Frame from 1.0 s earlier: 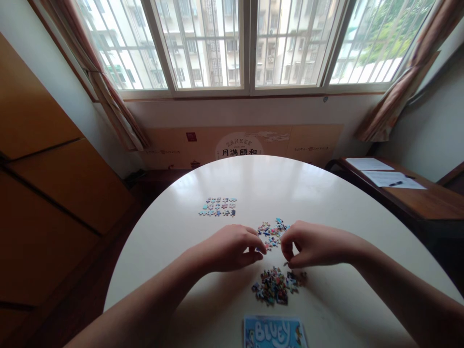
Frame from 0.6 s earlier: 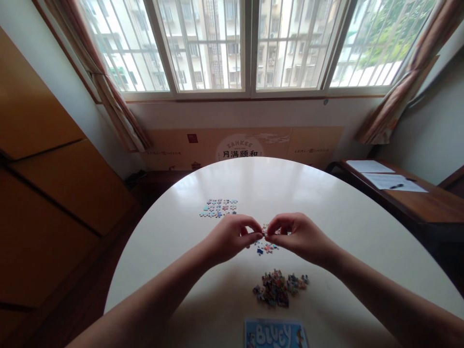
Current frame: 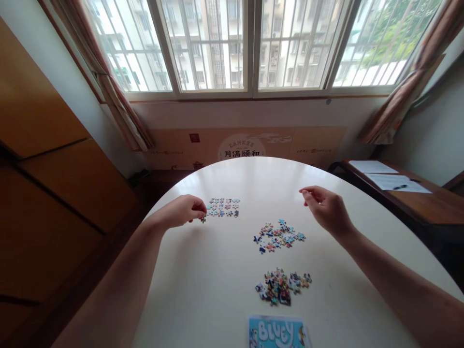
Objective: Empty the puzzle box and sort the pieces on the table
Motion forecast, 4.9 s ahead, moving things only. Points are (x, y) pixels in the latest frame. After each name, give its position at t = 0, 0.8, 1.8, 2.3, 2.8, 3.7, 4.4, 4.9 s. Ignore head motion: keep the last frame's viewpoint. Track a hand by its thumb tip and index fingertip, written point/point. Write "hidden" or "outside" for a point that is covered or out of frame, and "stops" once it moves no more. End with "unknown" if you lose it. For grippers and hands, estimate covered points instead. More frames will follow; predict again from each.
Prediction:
pale multicolored puzzle piece: (307, 279) (307, 279) (307, 279) (302, 279) (294, 244) hidden hidden hidden
pink and blue puzzle piece: hidden hidden hidden hidden (295, 276) (294, 275) (291, 257) (264, 240)
left hand: (204, 217)/(204, 219) (205, 223)/(193, 223) (210, 216)/(195, 218) (253, 263)/(236, 259) (251, 263)/(235, 259) (250, 263)/(236, 261) (249, 261)/(234, 258) (263, 242)/(259, 247)
right hand: (304, 193)/(300, 194) (304, 196)/(303, 200) (301, 198)/(299, 201) (311, 275)/(307, 270) (304, 247)/(305, 248) (306, 285)/(293, 278) (302, 264)/(297, 262) (267, 243)/(267, 242)

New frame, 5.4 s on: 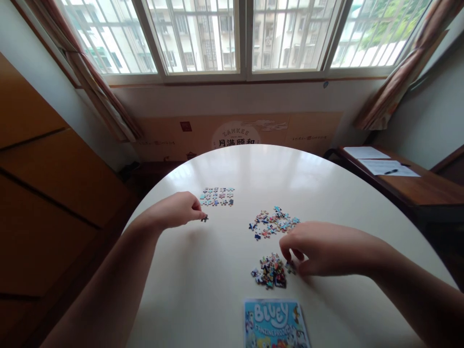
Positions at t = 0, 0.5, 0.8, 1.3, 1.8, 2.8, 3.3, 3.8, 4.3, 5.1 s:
blue-gray patterned puzzle piece: (291, 267) (291, 267) (291, 267) (291, 267) (291, 267) (291, 267) (291, 267) (299, 275) (257, 249) (245, 250)
left hand: (205, 219)/(196, 221) (199, 200)/(190, 206) (202, 203)/(193, 206) (205, 211)/(202, 211) (204, 212)/(204, 212) (203, 213)/(204, 212) (204, 211)/(203, 210) (209, 200)/(205, 202) (221, 212)/(221, 214) (244, 259)/(244, 254)
right hand: (308, 267)/(293, 268) (304, 262)/(298, 263) (304, 263)/(295, 262) (308, 265)/(301, 263) (309, 265)/(302, 263) (309, 258)/(304, 260) (307, 257)/(296, 258) (314, 271)/(306, 274) (263, 251)/(261, 254) (294, 185)/(296, 192)

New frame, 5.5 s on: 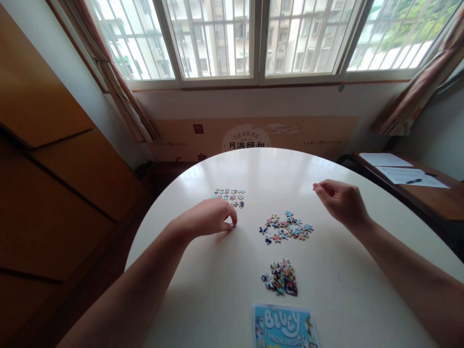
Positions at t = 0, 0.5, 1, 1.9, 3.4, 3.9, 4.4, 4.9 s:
blue-gray patterned puzzle piece: (233, 226) (229, 225) (226, 213) (225, 213) hidden (226, 209) stops
left hand: (227, 228)/(234, 229) (226, 226)/(228, 221) (222, 216)/(226, 215) (221, 214)/(225, 213) (257, 246)/(259, 248) (267, 267)/(278, 265) (265, 258)/(275, 259) (267, 268)/(280, 269)
right hand: (315, 187)/(317, 195) (312, 188)/(312, 195) (310, 190)/(310, 197) (308, 191)/(309, 198) (294, 249)/(286, 251) (297, 248)/(290, 251) (294, 259)/(288, 261) (295, 261)/(291, 262)

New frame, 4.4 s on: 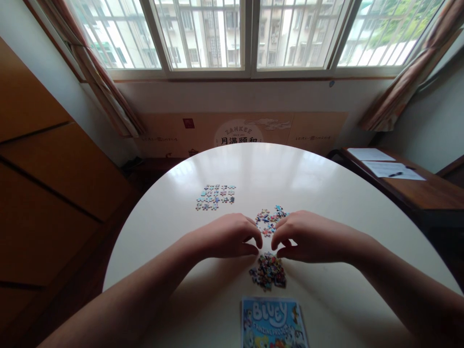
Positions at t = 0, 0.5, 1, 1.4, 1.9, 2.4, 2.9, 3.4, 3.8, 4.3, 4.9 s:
blue and orange puzzle piece: hidden hidden hidden (257, 259) (253, 244) (256, 240) stops
white patterned puzzle piece: hidden hidden hidden hidden (266, 259) (275, 236) hidden hidden hidden hidden hidden
reddish patterned puzzle piece: hidden hidden hidden hidden hidden hidden hidden (274, 275) (260, 230) (250, 257) (238, 261)
left hand: (255, 253)/(264, 254) (256, 264)/(269, 264) (244, 253)/(250, 255) (253, 264)/(261, 260) (247, 248)/(251, 246) (253, 245)/(256, 241) (248, 237)/(248, 235) (246, 237)/(247, 235) (252, 231)/(251, 230) (226, 205)/(223, 208) (231, 255)/(239, 250)
right hand: (283, 253)/(276, 255) (284, 255)/(280, 256) (277, 259)/(270, 258) (276, 260)/(270, 264) (271, 260)/(279, 263) (279, 236)/(275, 235) (277, 261)/(270, 264) (279, 277)/(277, 273) (268, 232)/(262, 232) (257, 252)/(254, 257) (290, 191)/(285, 190)

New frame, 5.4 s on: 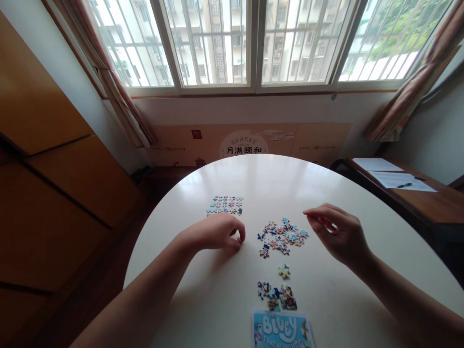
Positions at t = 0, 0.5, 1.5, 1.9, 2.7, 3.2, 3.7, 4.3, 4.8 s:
reddish patterned puzzle piece: (238, 243) (235, 225) (231, 219) stops
yellow-green puzzle piece: (284, 272) (284, 272) (284, 272) (284, 272) (286, 269) (308, 257) (304, 252) stops
light blue puzzle piece: hidden hidden hidden hidden hidden (286, 269) (254, 260) (243, 244) (241, 243)
left hand: (237, 247)/(242, 246) (227, 217)/(230, 216) (230, 218)/(231, 216) (229, 221)/(233, 220) (243, 226)/(246, 223) (273, 265)/(281, 265) (247, 261)/(256, 264) (242, 249)/(238, 248) (238, 249)/(239, 242)
right hand: (311, 220)/(306, 219) (310, 223)/(305, 221) (307, 223)/(302, 221) (296, 250)/(288, 252) (289, 278)/(284, 274) (307, 263)/(312, 261) (303, 239)/(299, 241) (301, 240)/(296, 242) (300, 241)/(295, 243)

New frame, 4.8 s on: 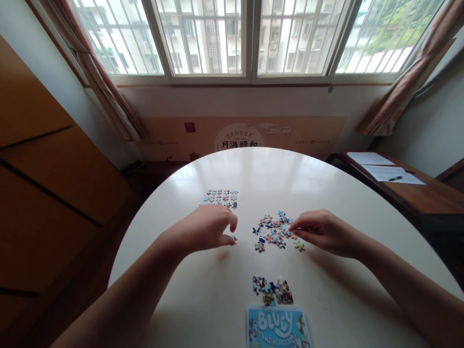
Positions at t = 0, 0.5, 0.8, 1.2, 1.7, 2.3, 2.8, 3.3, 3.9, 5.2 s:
light blue puzzle piece: (234, 238) (238, 233) (238, 234) (235, 223) (234, 218) (232, 214) stops
navy and white puzzle piece: hidden hidden hidden hidden (261, 281) (261, 281) (261, 281) (261, 281) (266, 273) (272, 267)
blue speckled puzzle piece: hidden hidden hidden hidden (256, 287) (256, 287) (256, 287) (256, 287) (257, 284) (235, 265)
left hand: (231, 244)/(232, 237) (232, 228)/(242, 232) (235, 234)/(237, 232) (232, 225)/(237, 228) (228, 217)/(233, 213) (229, 215)/(232, 215) (232, 213)/(232, 211) (256, 274)/(250, 267) (252, 277)/(244, 268) (234, 260)/(219, 251)
right hand: (296, 234)/(291, 236) (294, 236)/(290, 237) (294, 236)/(290, 238) (293, 237)/(289, 239) (293, 238)/(289, 239) (293, 237)/(288, 239) (293, 236)/(288, 237) (286, 288)/(274, 283) (282, 283)/(269, 274) (287, 256)/(286, 258)

